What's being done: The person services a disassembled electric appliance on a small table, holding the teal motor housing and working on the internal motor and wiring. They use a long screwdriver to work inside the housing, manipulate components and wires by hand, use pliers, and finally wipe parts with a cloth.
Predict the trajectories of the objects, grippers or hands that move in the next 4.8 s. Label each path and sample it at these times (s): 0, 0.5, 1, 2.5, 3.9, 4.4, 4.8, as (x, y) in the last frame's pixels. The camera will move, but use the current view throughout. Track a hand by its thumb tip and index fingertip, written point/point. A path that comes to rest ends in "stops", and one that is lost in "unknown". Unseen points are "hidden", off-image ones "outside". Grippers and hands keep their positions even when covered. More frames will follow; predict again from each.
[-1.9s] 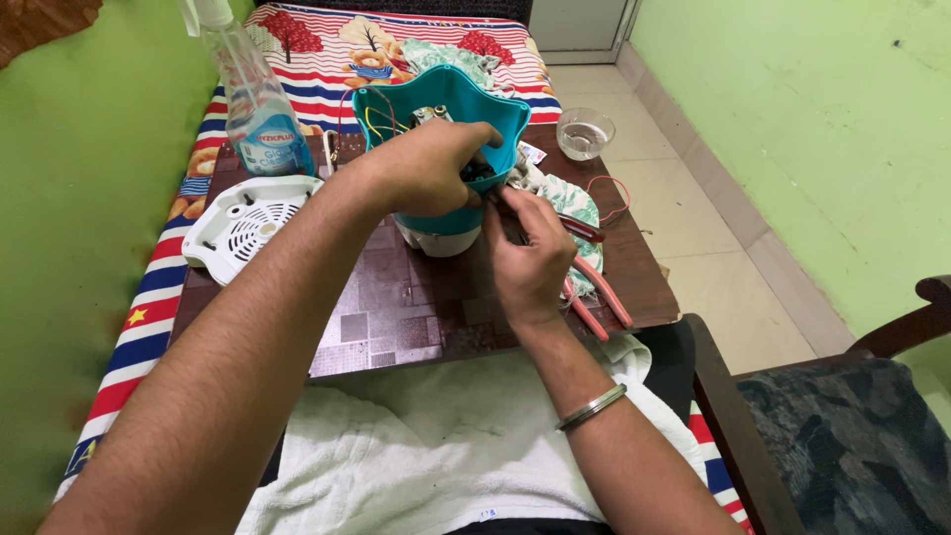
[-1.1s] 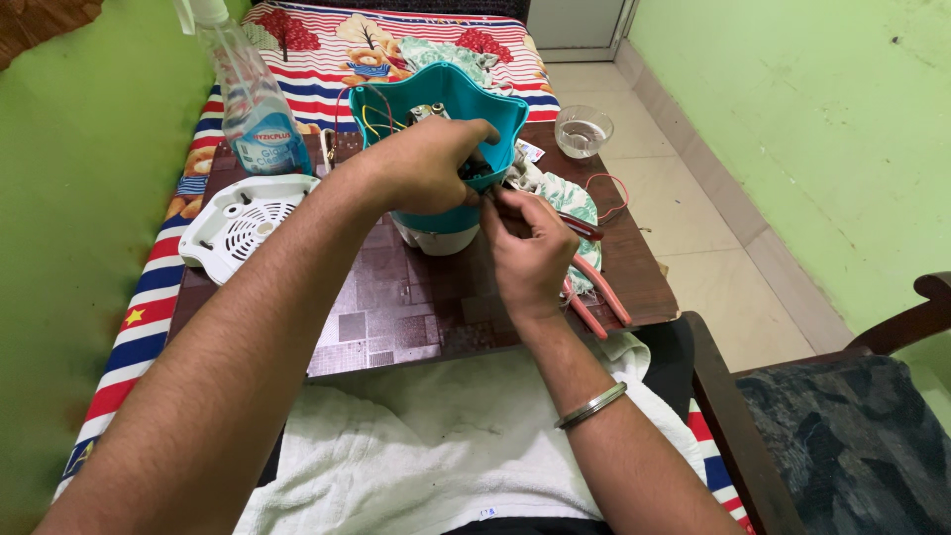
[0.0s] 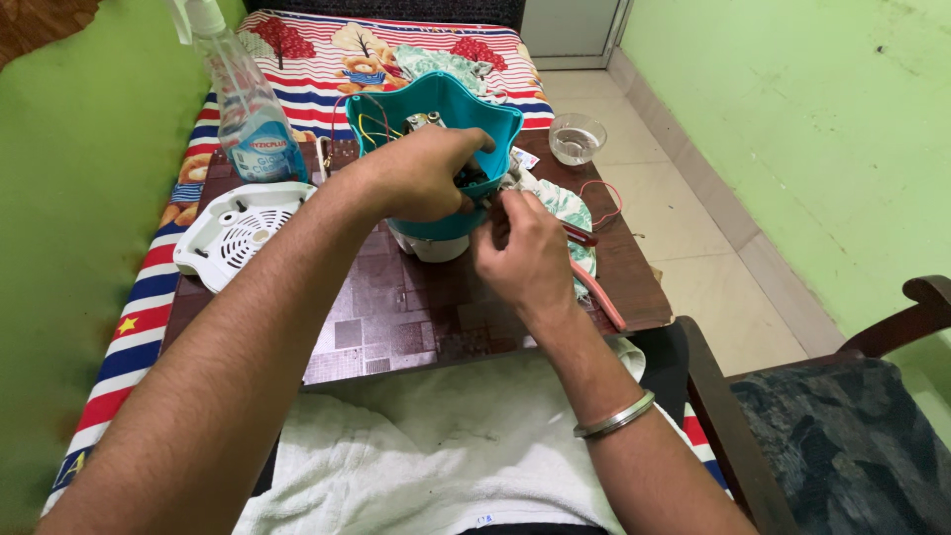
right hand: (486, 221)/(497, 212) (492, 222)/(499, 195) (480, 211)/(497, 199) (484, 213)/(501, 198) (485, 215)/(497, 205) (490, 202)/(492, 220) (515, 217)/(516, 224)

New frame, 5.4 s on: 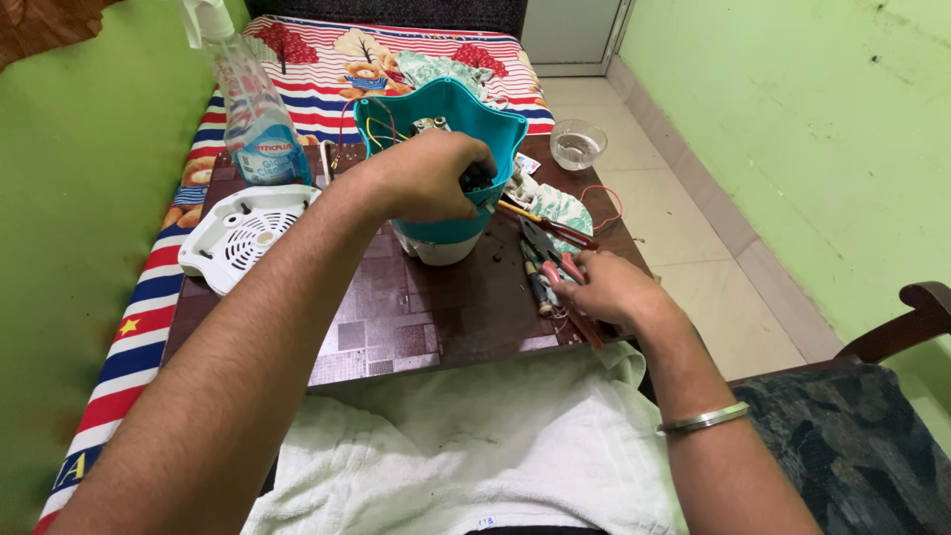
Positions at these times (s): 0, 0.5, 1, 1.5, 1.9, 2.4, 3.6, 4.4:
red-handled pliers: (557, 269) (562, 257) (579, 257) (568, 261) (558, 259) (551, 262) (551, 260) (552, 284)
green and white patterned rag: (563, 214) (563, 214) (563, 214) (563, 214) (563, 214) (563, 214) (563, 214) (567, 251)
right hand: (560, 297)/(578, 272) (573, 296)/(593, 276) (611, 310)/(597, 244) (591, 319)/(596, 230) (583, 323)/(593, 234) (564, 327)/(596, 240) (558, 318)/(583, 235) (562, 284)/(530, 296)

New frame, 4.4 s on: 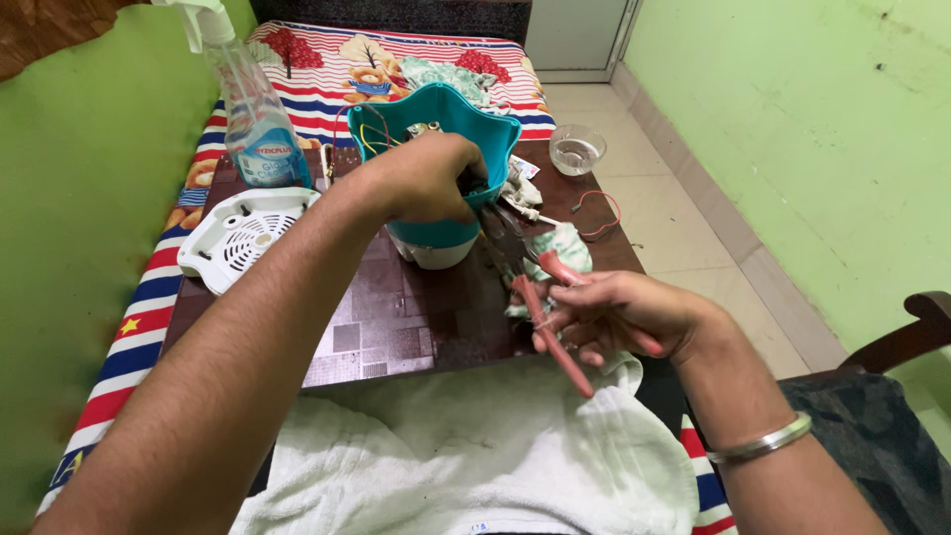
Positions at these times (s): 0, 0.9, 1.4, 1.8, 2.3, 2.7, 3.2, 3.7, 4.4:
red-handled pliers: (541, 285) (561, 260) (553, 258) (545, 258) (535, 266) (539, 271) (542, 281) stops
green and white patterned rag: (559, 253) (517, 329) stops
right hand: (558, 287)/(527, 298) (571, 327)/(582, 232) (570, 323)/(589, 232) (556, 296)/(585, 229) (546, 301)/(581, 241) (521, 294)/(563, 254) (536, 282)/(517, 268) (555, 289)/(537, 249) (559, 273)/(529, 250)

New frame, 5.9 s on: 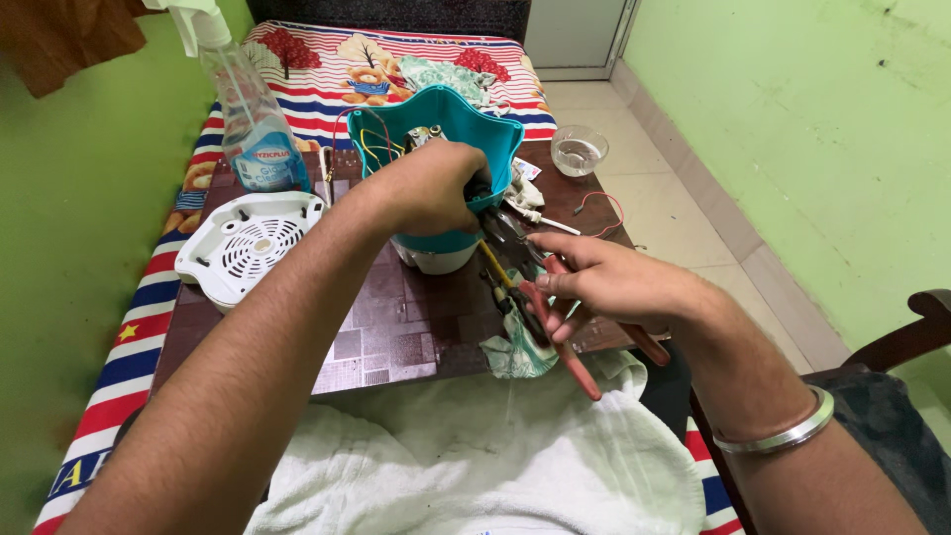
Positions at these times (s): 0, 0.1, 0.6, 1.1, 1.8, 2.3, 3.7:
red-handled pliers: (545, 279) (543, 280) (539, 287) (537, 261) (544, 286) (535, 253) (551, 284)
right hand: (539, 280)/(526, 238) (543, 279)/(528, 238) (558, 282)/(537, 254) (539, 280)/(530, 230) (551, 272)/(521, 257) (542, 284)/(540, 229) (555, 274)/(543, 250)

